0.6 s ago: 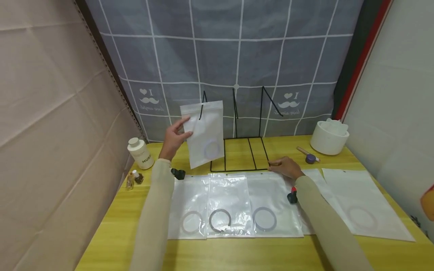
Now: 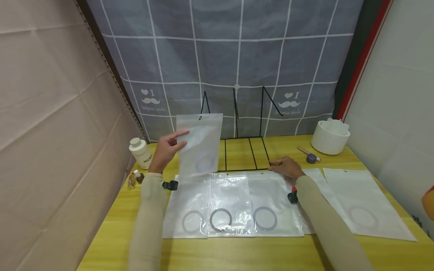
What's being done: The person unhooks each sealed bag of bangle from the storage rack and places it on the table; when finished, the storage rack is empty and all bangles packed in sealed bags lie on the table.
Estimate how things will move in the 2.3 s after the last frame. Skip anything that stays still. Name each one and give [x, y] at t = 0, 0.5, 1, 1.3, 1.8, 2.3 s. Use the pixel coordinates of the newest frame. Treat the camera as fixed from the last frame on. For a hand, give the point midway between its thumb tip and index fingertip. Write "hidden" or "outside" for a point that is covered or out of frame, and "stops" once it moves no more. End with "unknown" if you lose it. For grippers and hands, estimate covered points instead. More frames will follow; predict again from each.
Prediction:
sealed plastic bag with a pale purple bangle: [199, 145] [188, 158] [161, 204] [158, 208] stops
left hand: [186, 137] [172, 149] [151, 186] [150, 193] stops

